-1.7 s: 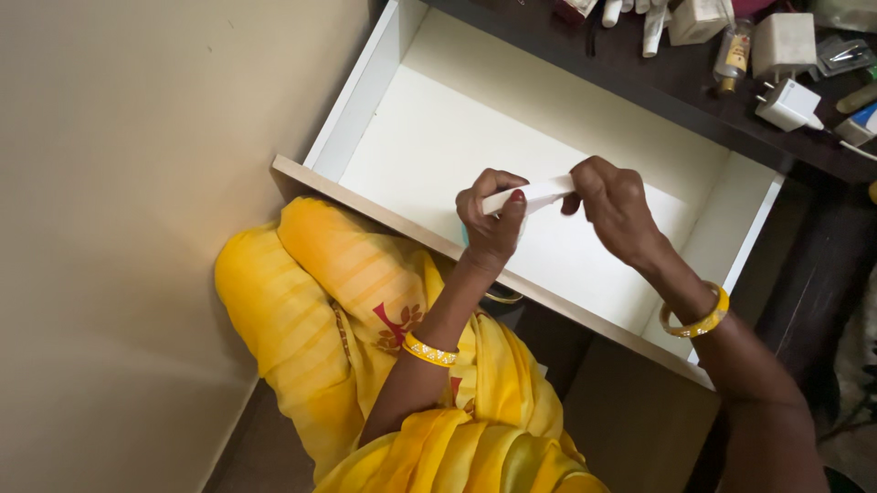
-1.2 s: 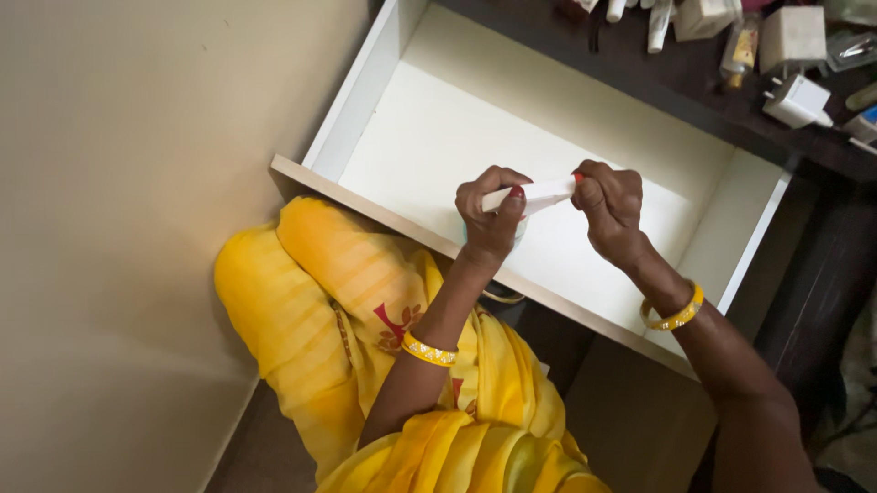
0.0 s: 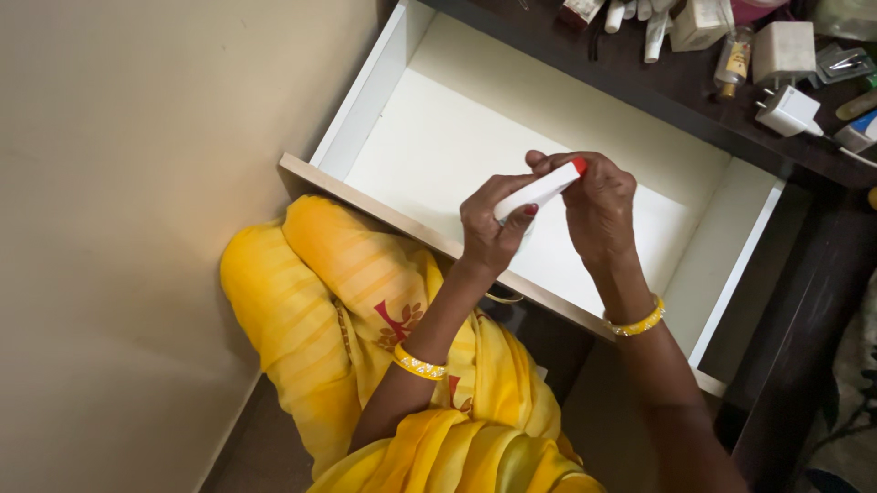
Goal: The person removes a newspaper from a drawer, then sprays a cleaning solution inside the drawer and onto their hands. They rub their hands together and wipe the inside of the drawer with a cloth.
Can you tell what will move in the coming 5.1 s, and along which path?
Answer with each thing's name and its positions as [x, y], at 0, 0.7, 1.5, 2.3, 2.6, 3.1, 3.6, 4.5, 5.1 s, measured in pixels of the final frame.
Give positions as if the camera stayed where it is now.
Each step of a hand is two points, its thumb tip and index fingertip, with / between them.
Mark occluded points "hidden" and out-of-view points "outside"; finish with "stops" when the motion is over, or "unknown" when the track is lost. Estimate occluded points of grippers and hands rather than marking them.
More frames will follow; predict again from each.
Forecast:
left hand: [536, 205]/[535, 178] [530, 201]/[533, 184] [530, 200]/[512, 153] [450, 113]/[484, 79] [483, 56]/[549, 41] [476, 55]/[555, 50] [468, 63]/[545, 44] [474, 77]/[549, 60] [472, 66]/[551, 35]
right hand: [594, 171]/[560, 163] [575, 189]/[564, 167] [521, 209]/[545, 153] [509, 204]/[514, 154] [498, 188]/[503, 173] [497, 188]/[501, 167] [500, 185]/[506, 155] [499, 181]/[506, 156] [503, 202]/[507, 188]

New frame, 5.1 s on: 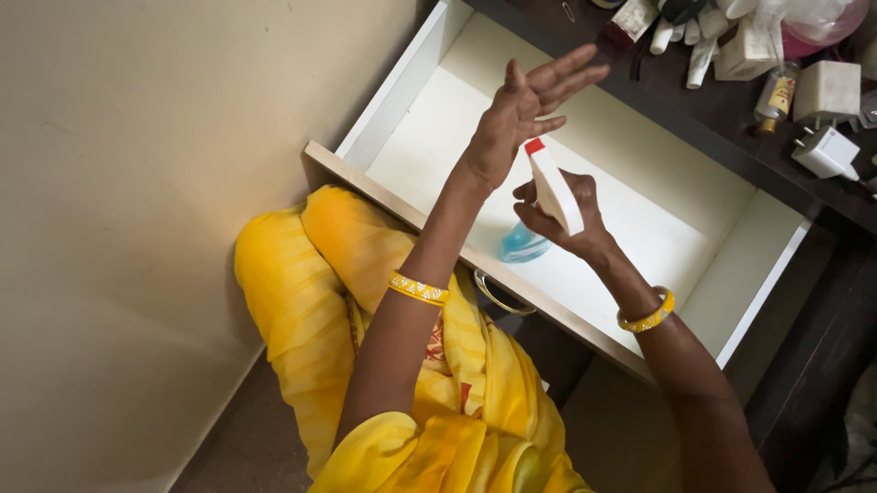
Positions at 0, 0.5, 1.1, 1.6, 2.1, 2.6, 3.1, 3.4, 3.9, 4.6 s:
spray bottle of blue cleaner with white and red trigger head: [545, 208] [546, 208] [546, 207] [550, 202] [541, 187] [537, 199] [538, 173] [551, 168] [521, 225] [453, 264]
left hand: [510, 70]/[589, 50] [554, 95]/[609, 88] [547, 97]/[606, 97] [525, 96]/[573, 68] [569, 185]/[546, 132] [552, 185]/[562, 175] [565, 157]/[554, 128] [582, 170]/[562, 137] [547, 205]/[548, 181] [470, 226]/[416, 155]
right hand: [518, 209]/[523, 195] [517, 206]/[523, 190] [515, 208]/[521, 188] [522, 201]/[529, 182] [524, 205]/[547, 154] [584, 177]/[579, 153] [582, 146]/[591, 152] [593, 136]/[608, 146] [544, 130]/[587, 118] [450, 179]/[454, 143]

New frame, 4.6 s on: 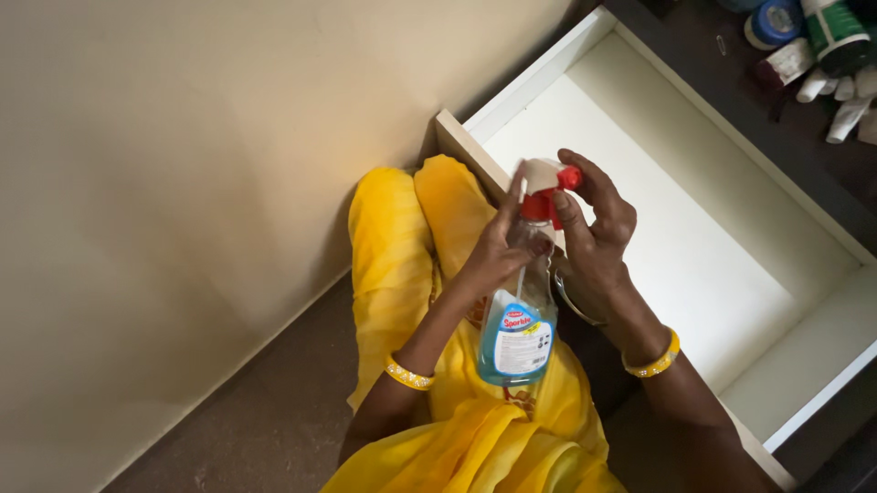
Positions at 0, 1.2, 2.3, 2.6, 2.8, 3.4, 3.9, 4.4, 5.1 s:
spray bottle of blue cleaner with white and red trigger head: [528, 274] [529, 291] [532, 290] [525, 286] [516, 301] [516, 296] [515, 294] [520, 290] [529, 286]
left hand: [552, 242]/[513, 162] [554, 260]/[550, 186] [546, 216]/[547, 146] [557, 193]/[539, 103] [605, 202]/[589, 113] [585, 195]/[565, 117] [572, 191]/[554, 116] [567, 194]/[549, 116] [551, 208]/[527, 136]
right hand: [553, 192]/[566, 158] [567, 208]/[559, 175] [545, 231]/[538, 215] [532, 231]/[534, 220] [531, 232]/[531, 212] [520, 236]/[533, 222] [519, 233]/[526, 218] [523, 229]/[529, 211] [540, 225]/[544, 207]

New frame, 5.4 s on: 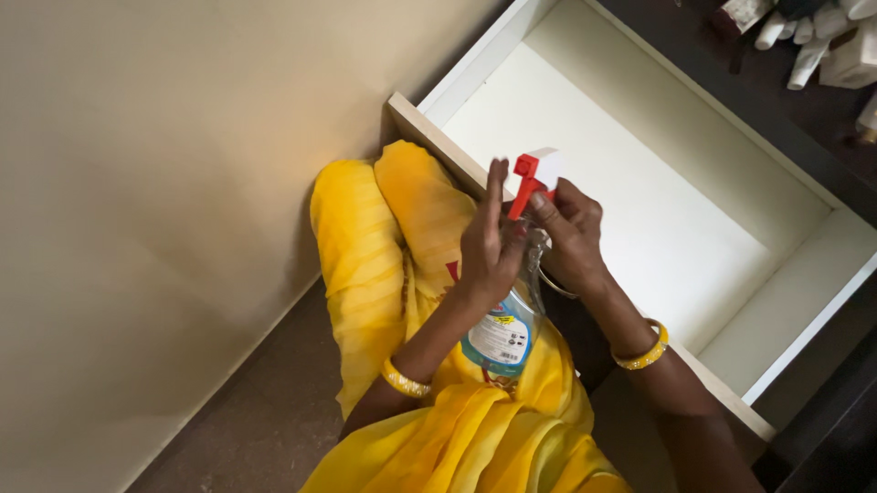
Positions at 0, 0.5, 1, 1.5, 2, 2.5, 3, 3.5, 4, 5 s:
spray bottle of blue cleaner with white and red trigger head: [521, 270] [545, 266] [666, 142] [632, 171] [623, 188] [622, 182] [596, 182] [590, 214] [589, 213] [622, 165]
left hand: [527, 225]/[492, 163] [576, 283]/[532, 171] [689, 163]/[672, 66] [641, 201]/[636, 148] [509, 126]/[593, 103] [527, 140]/[579, 110] [548, 154]/[588, 135] [490, 158]/[477, 151] [499, 153]/[483, 142] [619, 212]/[581, 123]
right hand: [535, 198]/[532, 202] [568, 212]/[580, 221] [662, 115]/[708, 90] [625, 166]/[652, 141] [616, 188]/[645, 161] [607, 184]/[643, 112] [569, 196]/[571, 137] [536, 176]/[549, 162] [530, 169]/[549, 159] [609, 155]/[607, 119]

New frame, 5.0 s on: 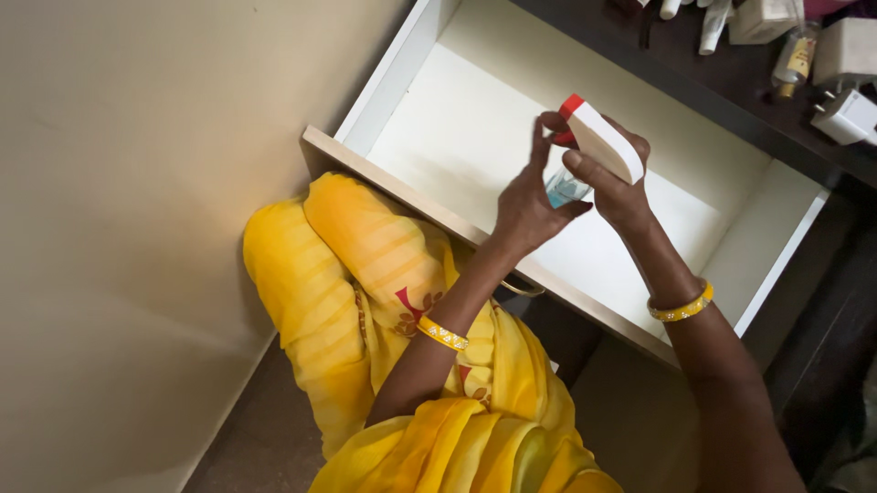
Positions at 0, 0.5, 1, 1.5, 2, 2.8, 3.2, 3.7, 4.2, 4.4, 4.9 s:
spray bottle of blue cleaner with white and red trigger head: [582, 162] [585, 177] [575, 183] [552, 173] [564, 169] [567, 195] [579, 178] [592, 189] [578, 194] [579, 201] [583, 199]
left hand: [587, 206]/[536, 121] [588, 202]/[577, 150] [572, 208]/[580, 172] [542, 176]/[568, 134] [567, 185]/[562, 135] [577, 232]/[583, 186] [601, 213]/[573, 147] [544, 182]/[525, 136] [483, 65]/[515, 47] [483, 70]/[515, 54] [501, 81]/[527, 65]
right hand: [566, 159]/[559, 120] [598, 167]/[612, 125] [620, 201]/[601, 155] [684, 178]/[672, 152] [655, 192]/[630, 168] [570, 213]/[572, 173] [574, 172]/[590, 144] [567, 159]/[570, 122] [539, 166]/[543, 136] stops

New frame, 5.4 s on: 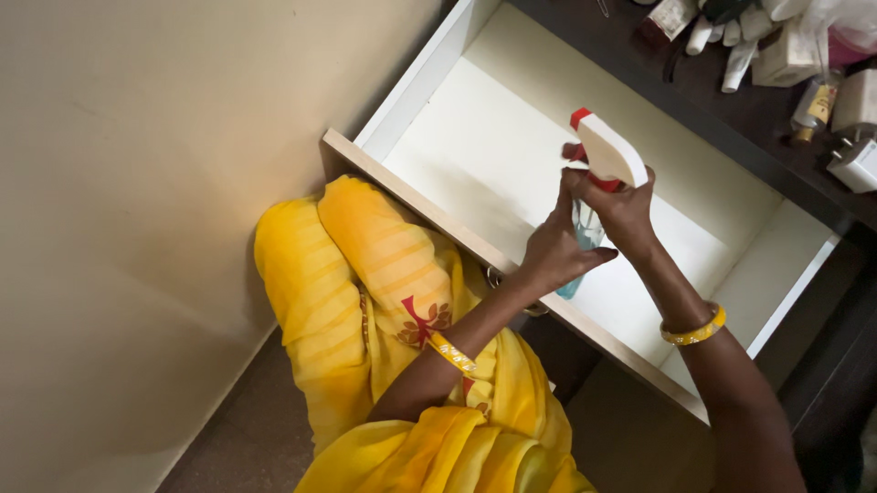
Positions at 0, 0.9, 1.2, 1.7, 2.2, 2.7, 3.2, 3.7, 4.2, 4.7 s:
spray bottle of blue cleaner with white and red trigger head: [589, 208] [642, 207] [624, 187] [628, 209] [604, 214] [605, 210] [584, 211] [590, 209] stops
left hand: [617, 249]/[570, 169] [634, 244]/[662, 194] [636, 218]/[631, 184] [633, 241]/[634, 178] [607, 242]/[621, 200] [589, 192]/[569, 148] [548, 131]/[547, 109] [579, 177]/[546, 143] [601, 226]/[590, 200] [596, 225]/[591, 201]
right hand: [573, 177]/[583, 141] [658, 180]/[641, 148] [635, 150]/[627, 113] [652, 188]/[631, 150] [615, 208]/[592, 166] [600, 168]/[595, 139] [566, 159]/[573, 124] [575, 157]/[582, 127] [592, 173]/[595, 156] [602, 170]/[622, 143]

